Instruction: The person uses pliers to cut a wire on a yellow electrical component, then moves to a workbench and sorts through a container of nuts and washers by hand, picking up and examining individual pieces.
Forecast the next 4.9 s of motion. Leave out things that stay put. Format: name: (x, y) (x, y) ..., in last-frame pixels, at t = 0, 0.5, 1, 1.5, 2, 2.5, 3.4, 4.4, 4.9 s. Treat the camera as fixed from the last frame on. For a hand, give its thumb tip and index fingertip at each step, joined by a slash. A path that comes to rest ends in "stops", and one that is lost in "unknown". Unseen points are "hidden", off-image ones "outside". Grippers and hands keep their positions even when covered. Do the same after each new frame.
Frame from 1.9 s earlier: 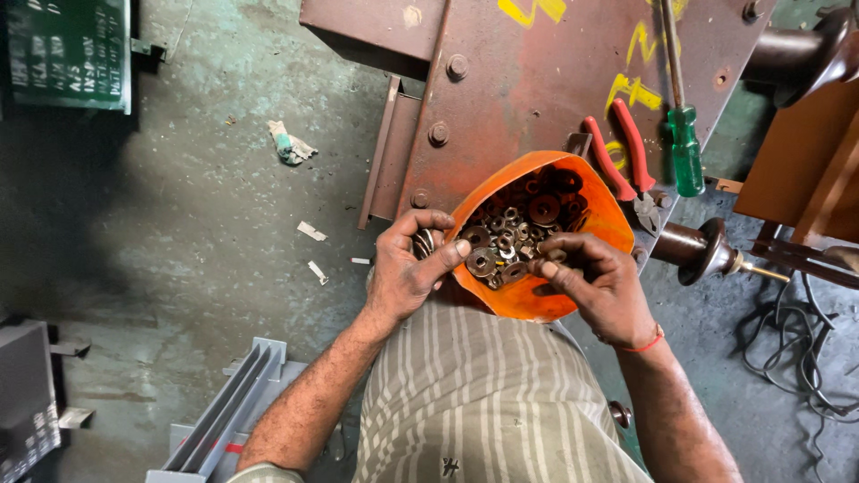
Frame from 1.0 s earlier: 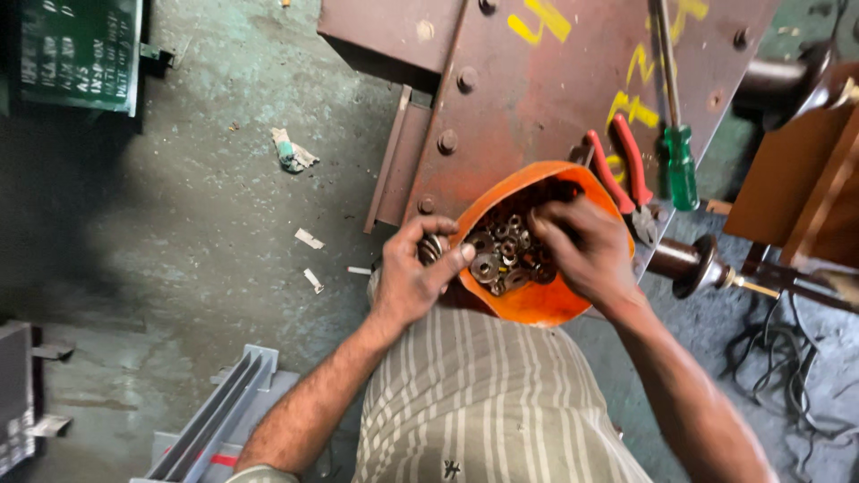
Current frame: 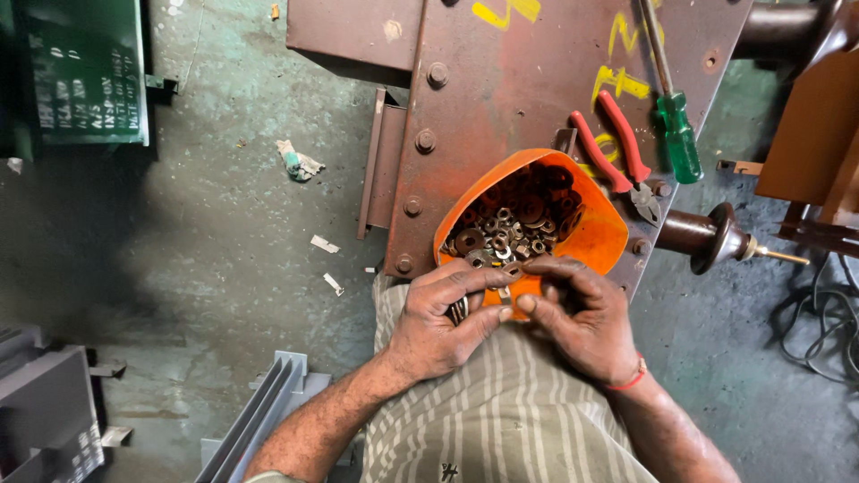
stack of large metal washers: (459, 309) (461, 303) (451, 305) (447, 303) hidden hidden hidden (417, 292) (457, 311)
brass hex nut: hidden hidden hidden hidden hidden hidden hidden (534, 288) (517, 292)
handful of small brass nuts: (505, 294) (521, 265) (536, 238) (527, 271) hidden hidden hidden hidden hidden
left hand: (503, 316)/(505, 279) (495, 306)/(495, 267) (492, 302)/(488, 270) (490, 293)/(489, 267) (443, 236)/(442, 217) (424, 185)/(418, 176) (450, 214)/(444, 198) (453, 274)/(449, 254) (502, 307)/(498, 279)
right hand: (527, 302)/(531, 270) (504, 175)/(529, 177) (535, 245)/(535, 223) (537, 284)/(539, 263) (558, 328)/(568, 295) (530, 323)/(528, 301) (506, 273)/(478, 251) (549, 298)/(534, 278) (535, 299)/(513, 273)

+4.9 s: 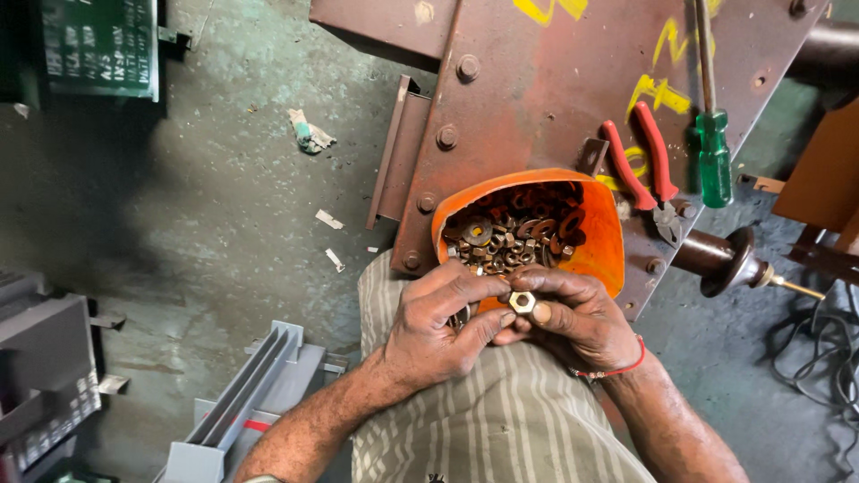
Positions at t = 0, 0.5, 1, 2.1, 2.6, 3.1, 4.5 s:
stack of large metal washers: (459, 317) (436, 308) (440, 297) (439, 248) (399, 253) (393, 248) (414, 256)
brass hex nut: (522, 302) (531, 282) (541, 278) hidden (403, 291) (400, 285) (411, 292)
left hand: (506, 317)/(505, 289) (484, 303)/(482, 280) (449, 323)/(456, 267) (423, 257)/(441, 228) (376, 248)/(398, 224) (374, 245)/(394, 220) (394, 250)/(418, 228)
right hand: (540, 309)/(520, 280) (576, 284)/(509, 261) (577, 284)/(539, 257) (500, 340)/(458, 295) (481, 291)/(476, 272) (471, 286)/(480, 269) (507, 273)/(497, 260)

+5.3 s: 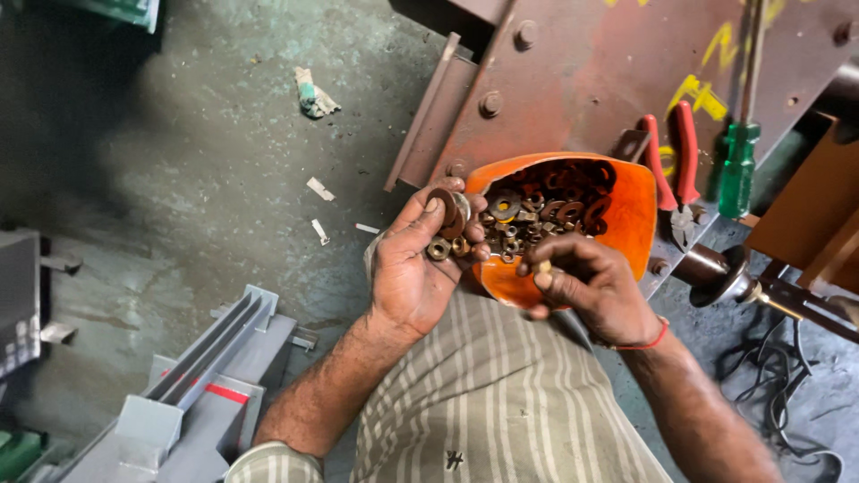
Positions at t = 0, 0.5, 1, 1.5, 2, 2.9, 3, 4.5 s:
stack of large metal washers: (448, 212) (448, 213) (440, 217) (436, 216) (434, 210) (435, 223) (436, 223) (431, 217)
handful of small brass nuts: (542, 268) (546, 259) hidden hidden hidden (529, 285) (528, 286) hidden
left hand: (431, 204)/(456, 185) (432, 204)/(456, 185) (423, 207)/(446, 190) (415, 206)/(440, 187) (412, 203)/(438, 184) (410, 210)/(443, 193) (412, 210)/(444, 195) (407, 204)/(438, 186)
right hand: (541, 276)/(533, 260) (570, 242)/(526, 233) (528, 238)/(522, 217) (506, 240)/(511, 220) (475, 225)/(486, 215) (527, 297)/(537, 283) (528, 300)/(539, 284) (500, 252)/(493, 236)

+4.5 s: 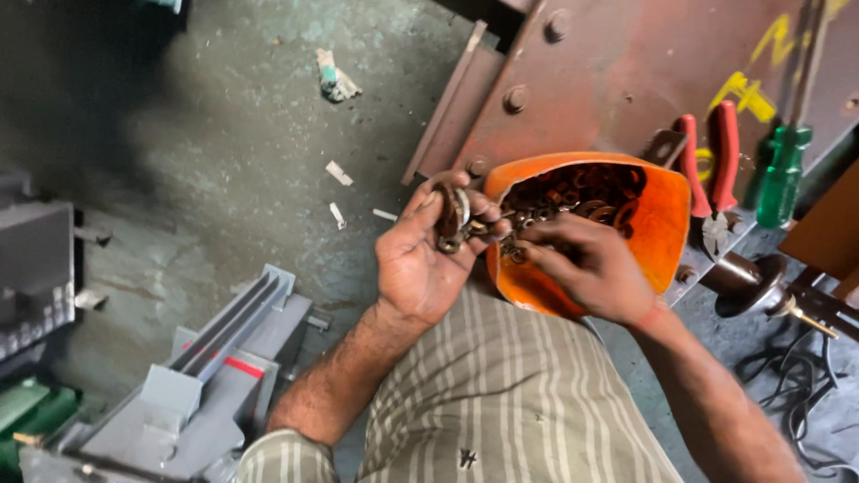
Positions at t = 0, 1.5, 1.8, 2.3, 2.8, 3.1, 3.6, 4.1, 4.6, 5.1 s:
right hand: (521, 249)/(515, 233) (513, 242)/(539, 232) (527, 245)/(538, 237) (524, 257)/(525, 243) (580, 289)/(575, 273) (556, 269)/(547, 243) (580, 255)/(570, 244) (589, 263)/(567, 258) (544, 251)/(548, 235) (530, 268)/(546, 257)

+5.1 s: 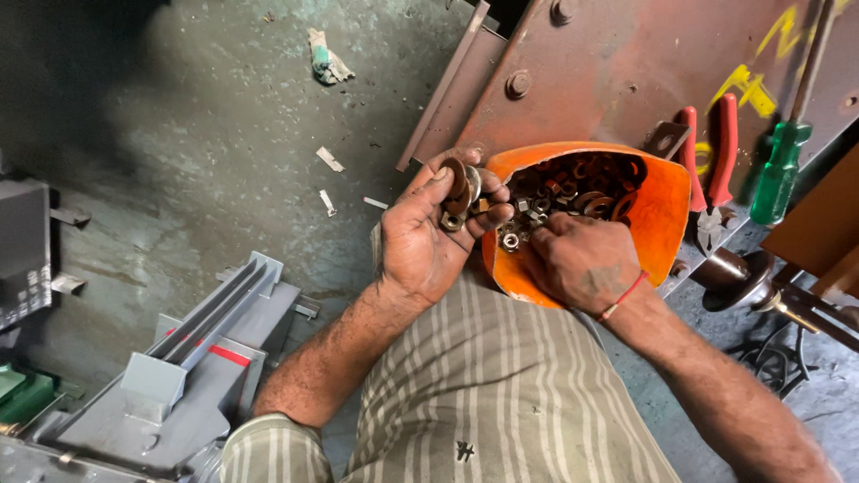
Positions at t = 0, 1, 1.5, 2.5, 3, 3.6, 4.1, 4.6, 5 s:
handful of small brass nuts: hidden hidden hidden (589, 255) hidden hidden (580, 233) hidden hidden
right hand: (524, 254)/(541, 244) (541, 272)/(553, 264) (579, 269)/(578, 245) (610, 236)/(579, 222) (521, 226)/(517, 191) (505, 210)/(508, 193) (618, 232)/(585, 209) (689, 251)/(666, 244) (559, 263)/(538, 241)

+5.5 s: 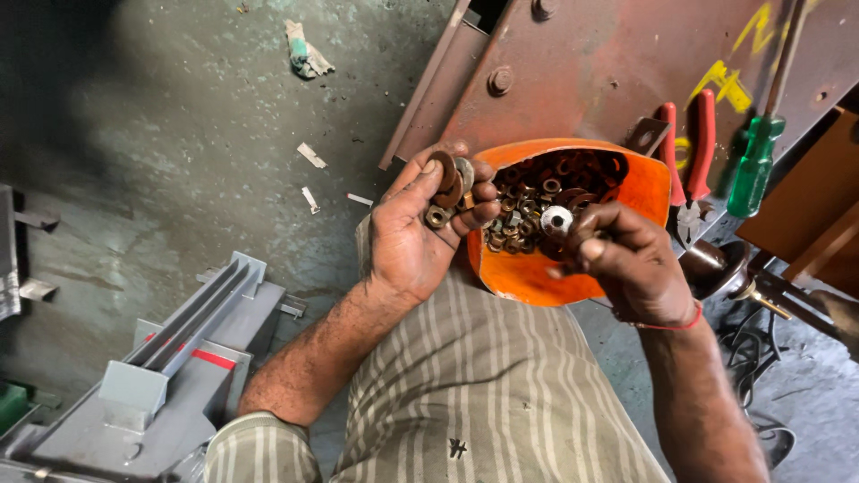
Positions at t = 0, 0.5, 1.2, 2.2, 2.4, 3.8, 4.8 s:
handful of small brass nuts: hidden (567, 228) (561, 237) (556, 239) (553, 235) (589, 231) hidden
right hand: (590, 248)/(577, 237) (629, 209)/(566, 192) (598, 212)/(563, 211) (567, 254)/(563, 216) (568, 237)/(558, 208) (606, 231)/(590, 222) (512, 218)/(507, 205)

